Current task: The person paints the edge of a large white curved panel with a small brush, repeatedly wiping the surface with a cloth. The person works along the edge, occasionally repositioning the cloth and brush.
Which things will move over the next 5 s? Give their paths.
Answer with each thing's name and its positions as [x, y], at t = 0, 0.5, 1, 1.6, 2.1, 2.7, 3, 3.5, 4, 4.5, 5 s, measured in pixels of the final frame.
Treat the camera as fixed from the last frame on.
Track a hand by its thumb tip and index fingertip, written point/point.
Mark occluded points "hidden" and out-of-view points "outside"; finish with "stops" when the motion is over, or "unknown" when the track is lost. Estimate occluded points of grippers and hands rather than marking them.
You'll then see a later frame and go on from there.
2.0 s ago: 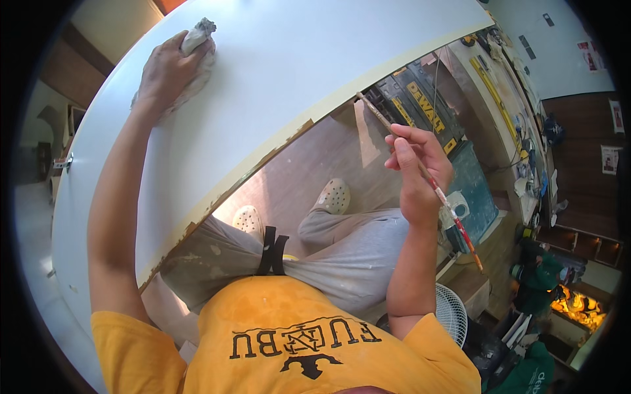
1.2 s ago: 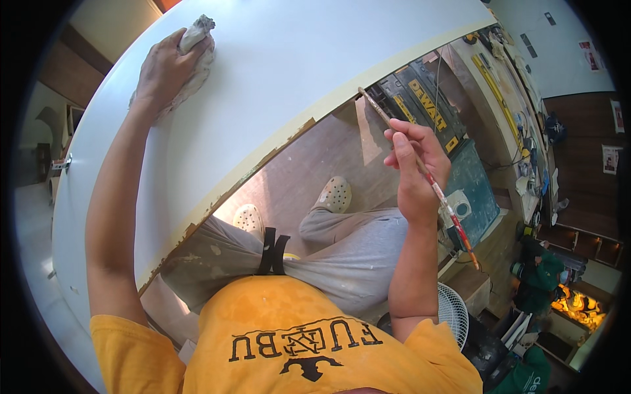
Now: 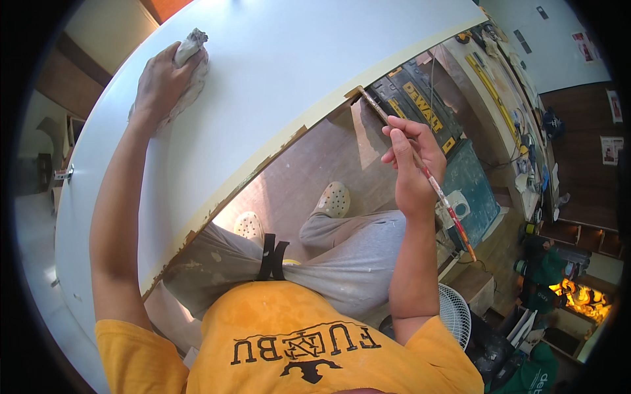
thin red-handled paintbrush: [424, 167] [420, 170] [408, 181] [412, 178] [399, 191] [396, 193] [395, 194] [375, 210] [430, 175] [459, 148] [451, 139]
right hand: [396, 131]/[392, 120] [389, 135]/[384, 125] [372, 150]/[368, 140] [379, 144]/[376, 132] [359, 160]/[355, 150] [356, 165]/[352, 154] [355, 168]/[350, 157] [332, 186]/[326, 175] [399, 143]/[393, 131] [431, 114]/[425, 101] [427, 108]/[419, 93]

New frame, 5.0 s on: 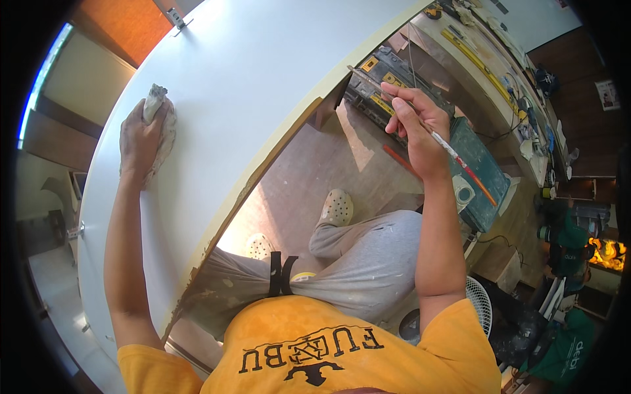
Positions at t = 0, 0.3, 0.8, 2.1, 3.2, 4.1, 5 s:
thin red-handled paintbrush: [430, 129] [430, 129] [425, 137] [419, 142] [441, 107] [444, 109] [440, 112]
right hand: [396, 102]/[385, 88] [395, 100]/[386, 87] [386, 114]/[373, 104] [379, 121]/[365, 116] [415, 77]/[403, 66] [415, 80]/[404, 70] [413, 84]/[402, 73]

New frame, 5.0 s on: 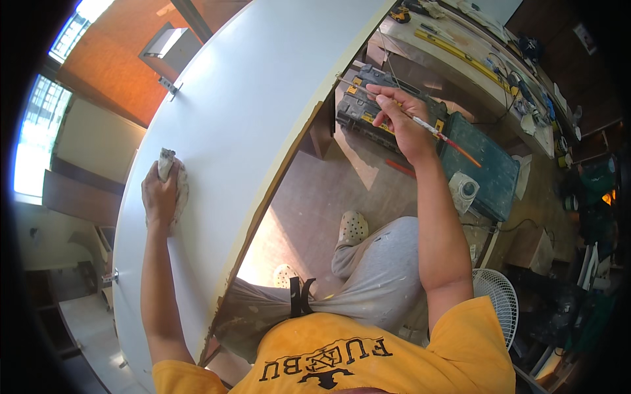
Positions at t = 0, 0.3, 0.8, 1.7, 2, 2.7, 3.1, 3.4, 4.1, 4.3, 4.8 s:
thin red-handled paintbrush: [413, 116] [409, 120] [409, 120] [411, 118] [430, 115] [426, 128] [449, 142] [451, 147] [455, 131] [452, 127] [447, 129]
stained white cloth: [176, 187] [176, 186] [177, 185] [177, 186] [169, 192] [277, 257] [281, 244] [291, 226] [325, 170] [338, 148] [361, 116]
left hand: [175, 161]/[168, 167] [175, 159]/[169, 165] [175, 159]/[169, 165] [175, 161]/[170, 165] [150, 169]/[158, 167] [246, 245]/[253, 232] [247, 233]/[256, 220] [257, 213]/[265, 201] [293, 150]/[297, 141] [307, 127]/[310, 121] [332, 87]/[335, 84]
right hand: [380, 98]/[369, 90] [371, 104]/[362, 96] [373, 104]/[361, 99] [377, 100]/[365, 95] [398, 88]/[387, 78] [393, 100]/[381, 87] [412, 110]/[396, 92] [423, 109]/[409, 93] [436, 99]/[422, 85] [435, 100]/[420, 87] [430, 102]/[415, 87]

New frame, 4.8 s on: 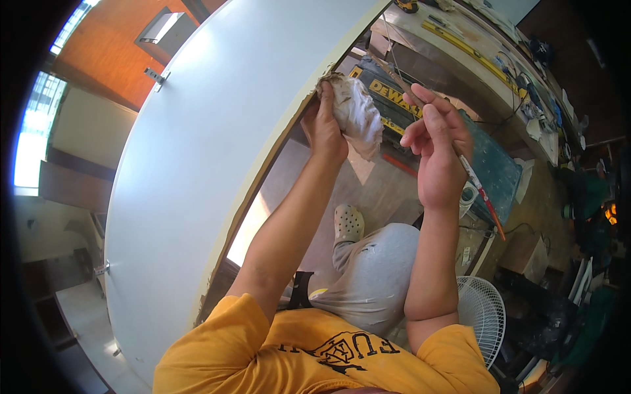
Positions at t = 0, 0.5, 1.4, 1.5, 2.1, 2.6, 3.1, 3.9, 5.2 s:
thin red-handled paintbrush: [449, 139] [456, 130] [432, 99] [433, 98] [423, 91] [420, 88] [425, 90] stops
stained white cloth: [356, 113] [368, 201] [206, 100] [207, 98] [205, 95] stops
left hand: [325, 81]/[330, 77] [379, 151]/[365, 161] [198, 62]/[198, 78] [198, 61]/[197, 76] stops
right hand: [432, 106]/[417, 88] [436, 95]/[433, 77] [397, 76]/[385, 69] [398, 75]/[386, 69] [391, 70]/[384, 62] [391, 69]/[383, 60] [393, 74]/[385, 63] [385, 84]/[375, 72] [390, 80]/[381, 70]

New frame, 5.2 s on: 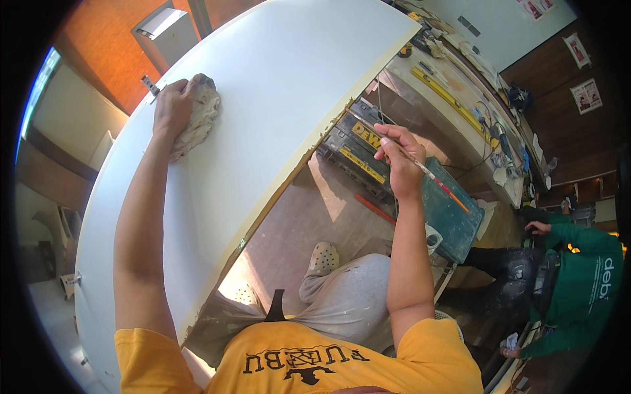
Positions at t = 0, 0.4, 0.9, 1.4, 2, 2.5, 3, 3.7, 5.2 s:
thin red-handled paintbrush: [412, 158] [410, 161] [411, 164] [408, 165] [399, 170] [415, 165] [275, 292] [73, 131] [82, 301]
stained white cloth: [200, 115] [201, 115] [200, 115] [201, 115] [199, 115] [193, 109] [180, 307] [283, 199] [319, 125]
left hand: [198, 75]/[190, 94] [198, 75]/[190, 93] [198, 75]/[190, 94] [199, 75]/[191, 94] [198, 75]/[189, 94] [183, 69]/[184, 77] [143, 245]/[171, 220] unknown
right hand: [384, 141]/[378, 130] [380, 148]/[373, 137] [377, 150]/[369, 139] [375, 153]/[367, 142] [367, 165]/[356, 156] [381, 139]/[382, 131] [203, 298]/[214, 285] [281, 216]/[289, 197] [312, 140]/[341, 111]

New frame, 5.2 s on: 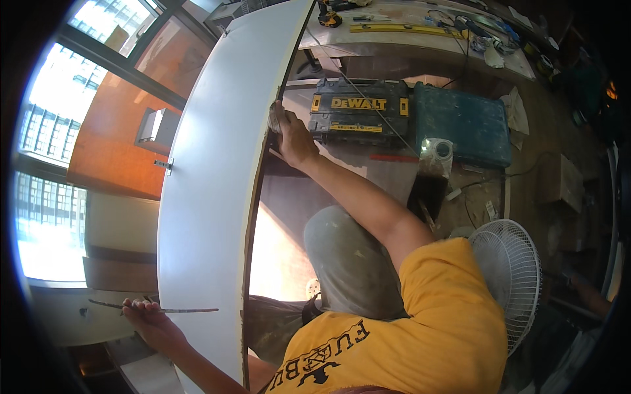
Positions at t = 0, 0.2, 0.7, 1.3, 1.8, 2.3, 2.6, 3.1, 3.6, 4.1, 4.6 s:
thin red-handled paintbrush: [153, 310] [155, 305] [174, 300] [235, 262] [424, 132] [442, 112] [479, 190] [438, 191] [439, 197] [446, 192] [442, 196]
stained white cloth: [275, 120] [282, 98] [284, 171] [220, 257] [272, 300] [288, 239] [191, 160] [209, 154] stops
left hand: [125, 310]/[127, 299] [128, 305]/[130, 294] [134, 297]/[137, 285] [177, 242]/[198, 221] [310, 284]/[312, 250] [280, 315]/[322, 312] [201, 127]/[204, 122] [209, 118]/[207, 121] stops
right hand: [280, 132]/[281, 101] [288, 112]/[288, 82] [291, 167]/[281, 154] [202, 259]/[191, 212] [366, 85]/[331, 80] [427, 92]/[415, 97] [456, 176]/[456, 183] [431, 185]/[434, 193] [433, 192]/[434, 198] stops

